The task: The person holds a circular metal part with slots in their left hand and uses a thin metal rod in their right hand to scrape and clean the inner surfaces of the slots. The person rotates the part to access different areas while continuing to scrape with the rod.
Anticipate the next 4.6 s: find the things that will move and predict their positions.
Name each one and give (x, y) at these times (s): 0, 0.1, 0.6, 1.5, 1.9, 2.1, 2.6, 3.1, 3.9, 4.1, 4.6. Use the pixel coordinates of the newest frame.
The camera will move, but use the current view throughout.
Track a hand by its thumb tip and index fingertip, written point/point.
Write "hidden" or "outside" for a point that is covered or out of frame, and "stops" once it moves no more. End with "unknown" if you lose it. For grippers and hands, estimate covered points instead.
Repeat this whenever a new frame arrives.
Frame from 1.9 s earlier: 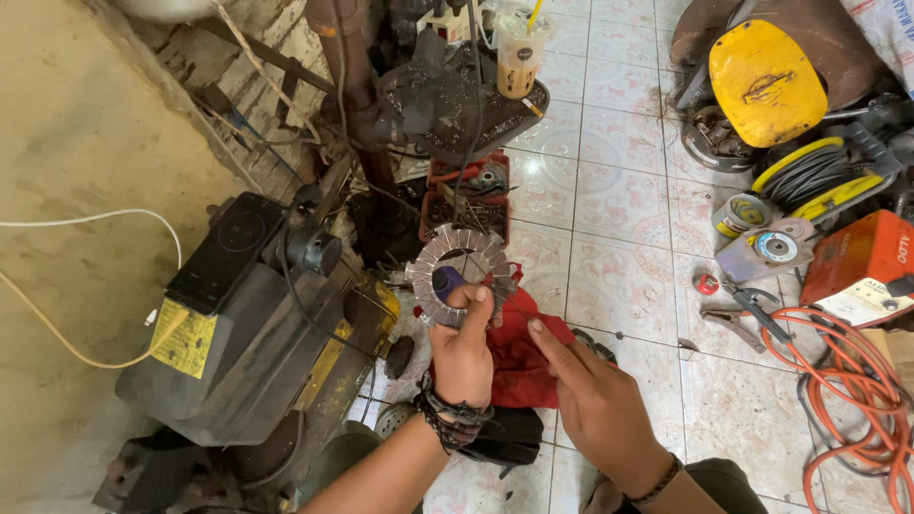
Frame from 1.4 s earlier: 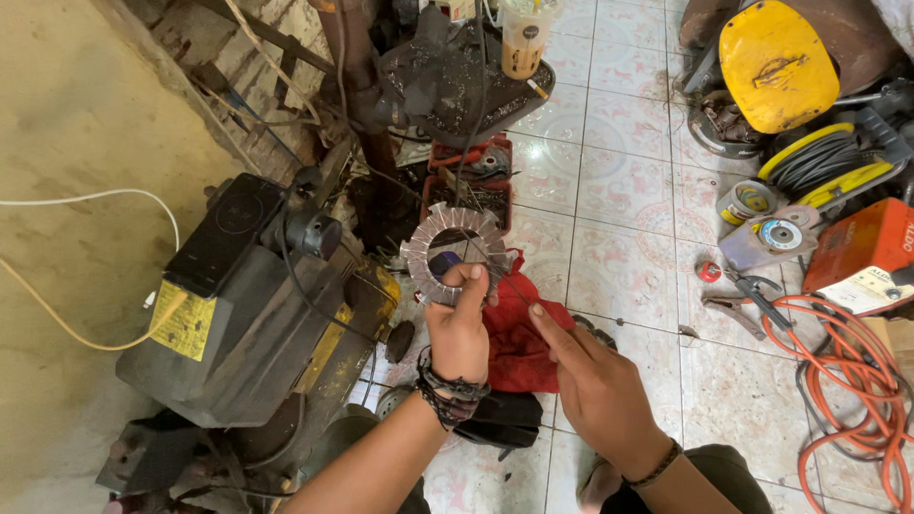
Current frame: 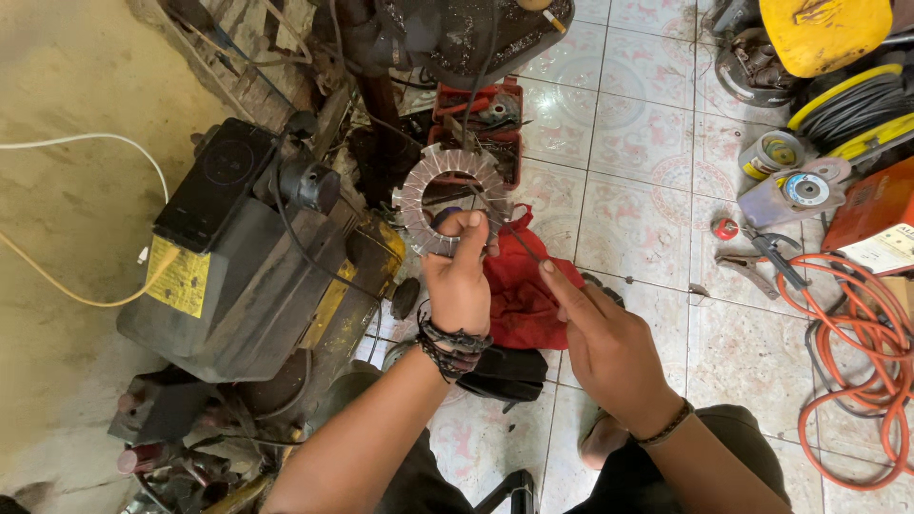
left hand: (476, 228)/(477, 246) (483, 234)/(492, 253) (488, 221)/(491, 245) (482, 229)/(484, 247) (486, 231)/(489, 251) (486, 232)/(489, 256) (491, 229)/(490, 256) (455, 253)/(474, 217) (467, 236)/(476, 215) (471, 241)/(479, 214) (477, 239)/(489, 228)

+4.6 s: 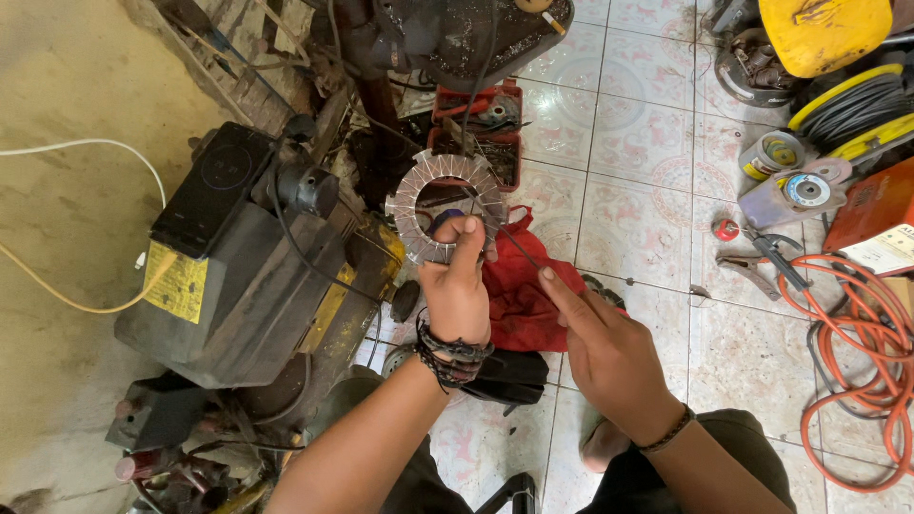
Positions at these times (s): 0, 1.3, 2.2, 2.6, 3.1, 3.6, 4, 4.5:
slotted metal clutch plate ring: (448, 207) (486, 230) (415, 196) (413, 196) (452, 214) (438, 204) (438, 204) (458, 215)
left hand: (477, 243)/(489, 232) (515, 245)/(510, 265) (440, 211)/(442, 233) (441, 213)/(440, 235) (479, 233)/(477, 252) (466, 219)/(473, 246) (483, 226)/(487, 240) (482, 238)/(486, 255)
right hand: (578, 322)/(549, 277) (576, 308)/(543, 258) (575, 323)/(537, 276) (579, 323)/(540, 277) (576, 318)/(538, 272) (581, 326)/(551, 281) (582, 319)/(544, 275) (580, 316)/(541, 271)

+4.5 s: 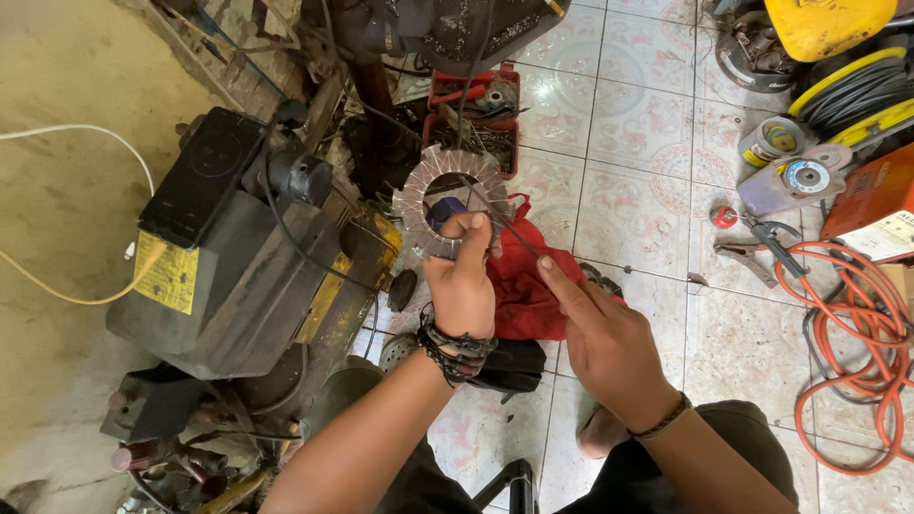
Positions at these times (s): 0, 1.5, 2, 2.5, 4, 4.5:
slotted metal clutch plate ring: (453, 203) (467, 213) (460, 208) (460, 209) (462, 206) (437, 193)
left hand: (478, 226)/(482, 244) (495, 233)/(494, 249) (493, 233)/(493, 250) (491, 232)/(491, 248) (488, 225)/(489, 247) (457, 243)/(472, 208)

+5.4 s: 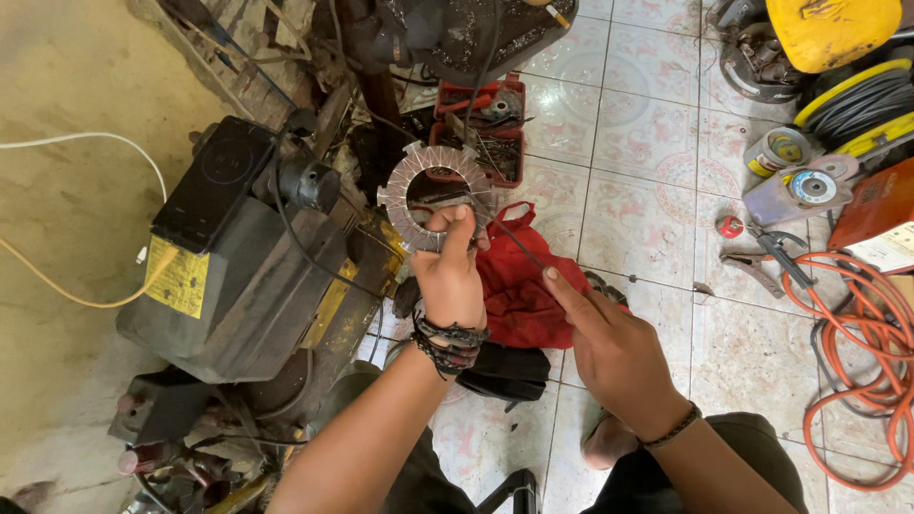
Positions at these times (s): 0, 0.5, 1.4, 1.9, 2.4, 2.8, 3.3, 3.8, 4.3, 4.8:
slotted metal clutch plate ring: (436, 197) (429, 194) (468, 213) (462, 209) (454, 208) (443, 199) (459, 208) (460, 210) (444, 203) (458, 210)
left hand: (469, 224)/(480, 235) (460, 211)/(469, 230) (495, 241)/(507, 241) (487, 224)/(492, 248) (480, 227)/(490, 248) (470, 220)/(477, 239) (486, 224)/(493, 255) (489, 236)/(500, 246) (457, 256)/(480, 219) (486, 227)/(491, 246)

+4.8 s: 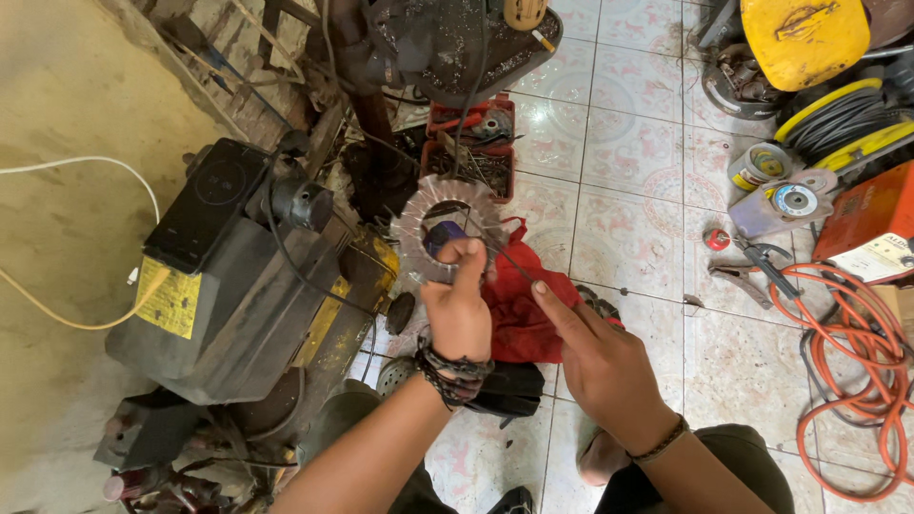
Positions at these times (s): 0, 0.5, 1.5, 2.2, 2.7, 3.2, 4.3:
slotted metal clutch plate ring: (448, 230) (475, 240) (423, 219) (464, 234) (413, 206) (456, 235) (461, 214)
thin dark metal blade: (514, 266) (521, 264) (515, 271) (519, 265) (529, 249) (544, 260) (531, 235)
left hand: (476, 246)/(482, 264) (497, 257)/(502, 278) (451, 234)/(460, 249) (480, 283)/(490, 251) (443, 234)/(456, 231) (467, 250)/(469, 273) (479, 226)/(479, 239)
right hand: (573, 337)/(541, 290) (578, 335)/(546, 289) (579, 338)/(544, 298) (577, 333)/(545, 290) (594, 333)/(568, 286) (589, 321)/(564, 277) (547, 258)/(545, 230)

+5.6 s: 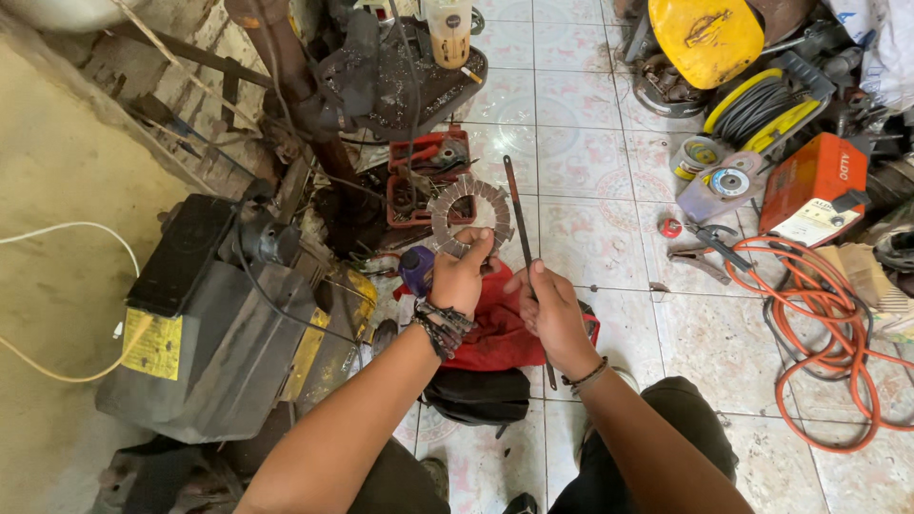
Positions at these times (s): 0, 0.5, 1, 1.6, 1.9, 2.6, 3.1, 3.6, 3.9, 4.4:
thin dark metal blade: (526, 250) (522, 257) (514, 263) stops
left hand: (485, 232)/(490, 249) (491, 240)/(497, 249) (481, 247)/(489, 260) (476, 236)/(487, 257) (480, 240)/(486, 259) (475, 237)/(483, 256) (471, 245)/(474, 263) (485, 247)/(494, 263) (482, 244)/(490, 267) (475, 240)/(477, 256)
right hand: (538, 261)/(505, 287) (537, 270)/(511, 302) (533, 276)/(509, 311) (532, 280)/(512, 316) (534, 278)/(513, 317) stops

